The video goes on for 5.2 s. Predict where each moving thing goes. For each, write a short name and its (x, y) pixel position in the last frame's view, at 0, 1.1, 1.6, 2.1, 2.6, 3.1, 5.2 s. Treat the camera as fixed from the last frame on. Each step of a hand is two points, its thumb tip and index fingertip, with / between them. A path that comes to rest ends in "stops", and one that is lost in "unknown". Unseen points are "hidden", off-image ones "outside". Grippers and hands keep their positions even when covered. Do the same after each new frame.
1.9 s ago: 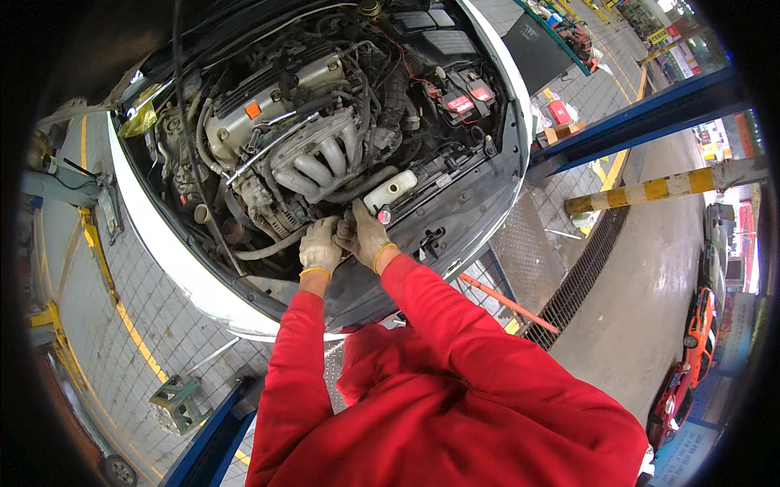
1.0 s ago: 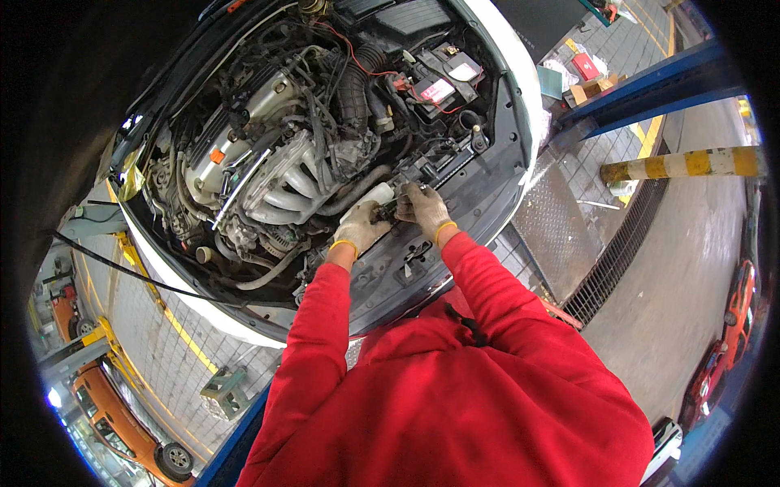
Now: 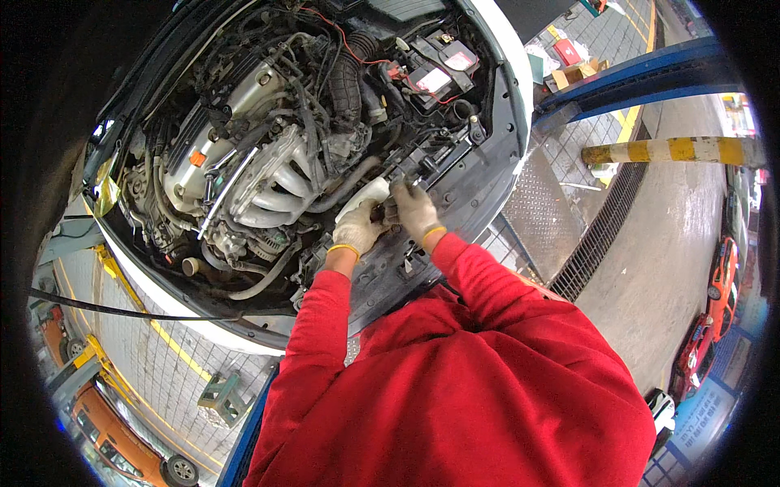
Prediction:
small silver wrench: (392, 195) (392, 180) (371, 208) (397, 184) (400, 192) (481, 130) (465, 129)
left hand: (384, 223)/(372, 204) (378, 223)/(368, 207) (368, 221)/(363, 204) (382, 224)/(370, 204) (381, 221)/(371, 206) (435, 177)/(410, 141) (464, 159)/(444, 136)
right hand: (395, 185)/(390, 192) (384, 173)/(379, 180) (364, 208)/(370, 206) (402, 173)/(393, 183) (391, 185)/(392, 191) (481, 122)/(469, 129) (474, 117)/(466, 120)

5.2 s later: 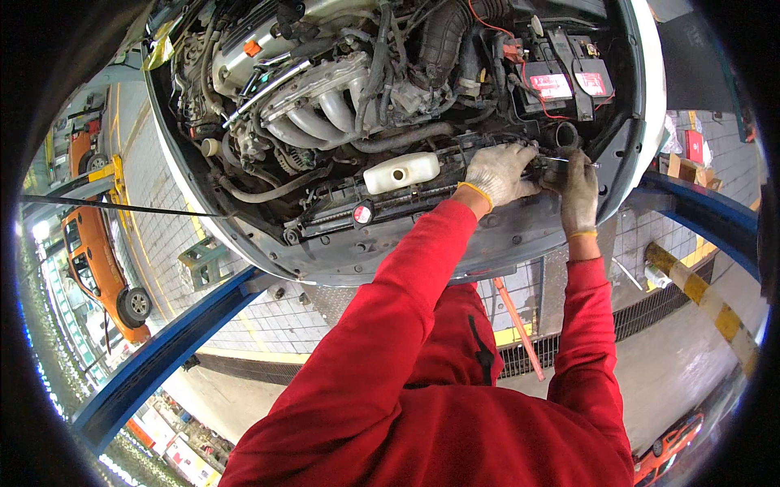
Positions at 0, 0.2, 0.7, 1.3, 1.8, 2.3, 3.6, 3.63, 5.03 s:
small silver wrench: (556, 159) (561, 161) (565, 161) (536, 178) (558, 159) (568, 163) (567, 162) (568, 163) (555, 151)
left hand: (536, 189)/(531, 151) (537, 190)/(529, 153) (535, 188)/(534, 153) (534, 185)/(535, 151) (533, 188)/(532, 154) (537, 189)/(536, 150) (540, 190)/(533, 160) (541, 190)/(533, 160) (534, 183)/(527, 134)
right hand: (573, 154)/(563, 150) (585, 151)/(566, 155) (573, 153)/(568, 154) (530, 172)/(533, 163) (569, 149)/(561, 156) (582, 154)/(567, 155) (605, 151)/(579, 147) (610, 152)/(582, 147) (591, 134)/(579, 139)

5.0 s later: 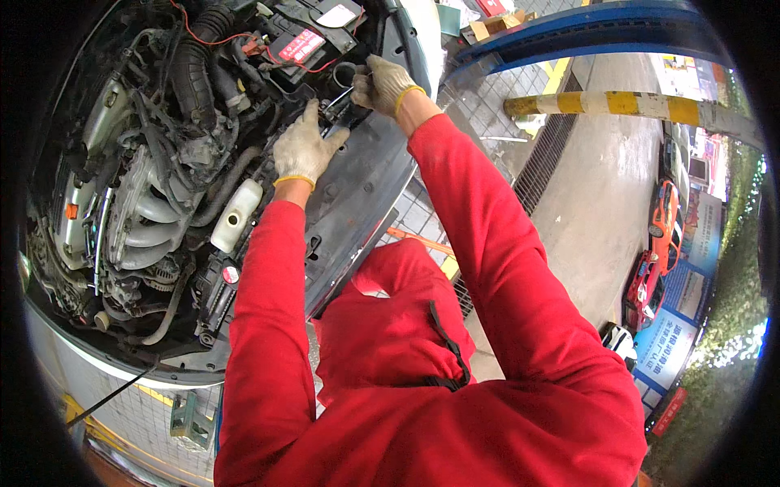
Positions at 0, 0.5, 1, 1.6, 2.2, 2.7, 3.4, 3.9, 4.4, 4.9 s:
small silver wrench: (345, 94) (420, 71) (532, 45) (569, 88) (510, 56) (478, 37) (356, 60) (359, 124) (358, 125) (355, 135)
left hand: (346, 133)/(312, 100) (336, 124)/(315, 114) (298, 143)/(282, 142) (322, 137)/(297, 134) (423, 69)/(380, 58) (418, 27)/(372, 16) (431, 40)/(406, 32) (440, 43)/(414, 28) stops
right hand: (367, 56)/(358, 68) (485, 51)/(456, 74) (552, 63)/(533, 48) (574, 101)/(560, 102) (523, 65)/(508, 68) (486, 48)/(482, 51) (369, 45)/(357, 53) (362, 111)/(355, 115) (362, 115)/(347, 108) (357, 126)/(348, 122)

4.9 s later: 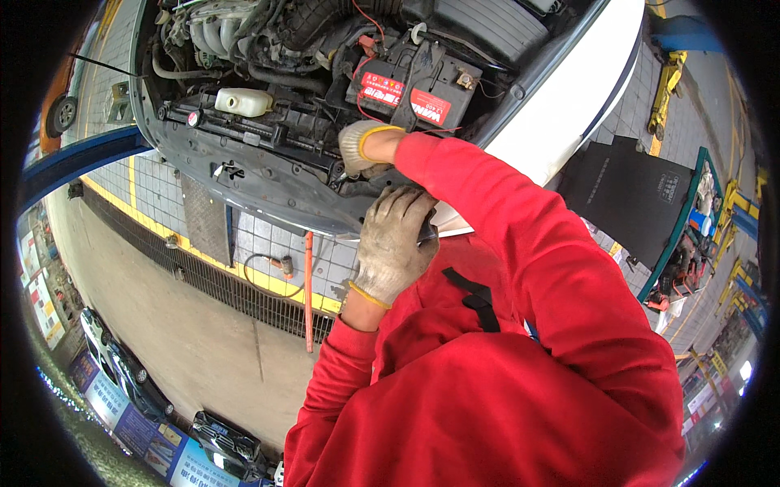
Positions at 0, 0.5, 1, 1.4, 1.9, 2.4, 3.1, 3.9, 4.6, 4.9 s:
small silver wrench: (344, 175) (351, 181) (350, 182) (352, 189) (344, 178) (349, 178) (354, 188) stops
left hand: (428, 229)/(432, 194) (432, 228)/(435, 194) (430, 231)/(434, 197) (430, 230)/(436, 195) (431, 231)/(434, 196) (431, 231)/(434, 196) (431, 229)/(435, 197) (429, 233)/(433, 199) (440, 238)/(432, 197) (405, 222)/(400, 196)
right hand: (350, 174)/(359, 164) (358, 187)/(366, 175) (360, 188)/(369, 174) (369, 195)/(373, 190) (352, 170)/(358, 158) (364, 172)/(368, 165) (372, 190)/(370, 188) (382, 202)/(380, 197) (369, 198)/(366, 194) (364, 200)/(366, 190)

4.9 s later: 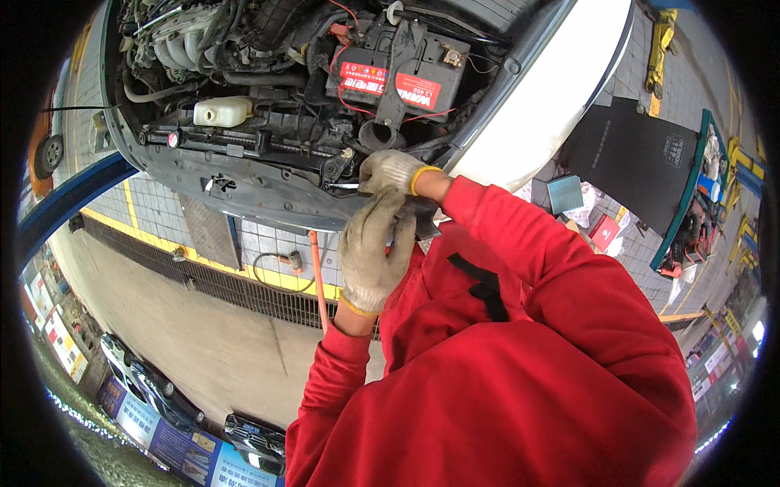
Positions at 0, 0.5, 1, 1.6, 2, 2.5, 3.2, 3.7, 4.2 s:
small silver wrench: (349, 186) (356, 186) (342, 184) (342, 177) (341, 173) (341, 167) (342, 184) (355, 176) (353, 178)
left hand: (405, 219)/(397, 194) (334, 204)/(335, 170) (236, 208)/(260, 166) (259, 162)/(285, 127) (286, 124)/(302, 94) (300, 165)/(294, 155) (446, 203)/(433, 167) (458, 220)/(448, 196) (442, 225)/(442, 208)
right hand: (361, 194)/(362, 182) (355, 188)/(364, 183) (351, 187)/(342, 182) (337, 184)/(343, 184) (341, 184)/(338, 178) (356, 171)/(348, 167) (439, 184)/(394, 176) (374, 174)/(373, 167) (371, 176)/(371, 172)

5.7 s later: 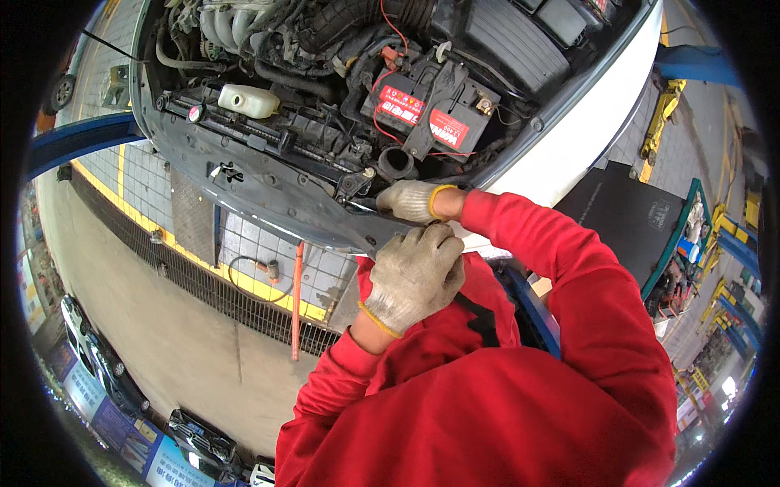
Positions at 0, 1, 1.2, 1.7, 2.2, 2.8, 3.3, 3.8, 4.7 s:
right hand: (393, 213)/(381, 210) (383, 192)/(389, 185) (387, 205)/(391, 200) (390, 214)/(384, 210) (377, 216)/(377, 217) (393, 228)/(382, 231) (423, 220)/(396, 211) (437, 227)/(403, 208) (438, 236)/(406, 207)

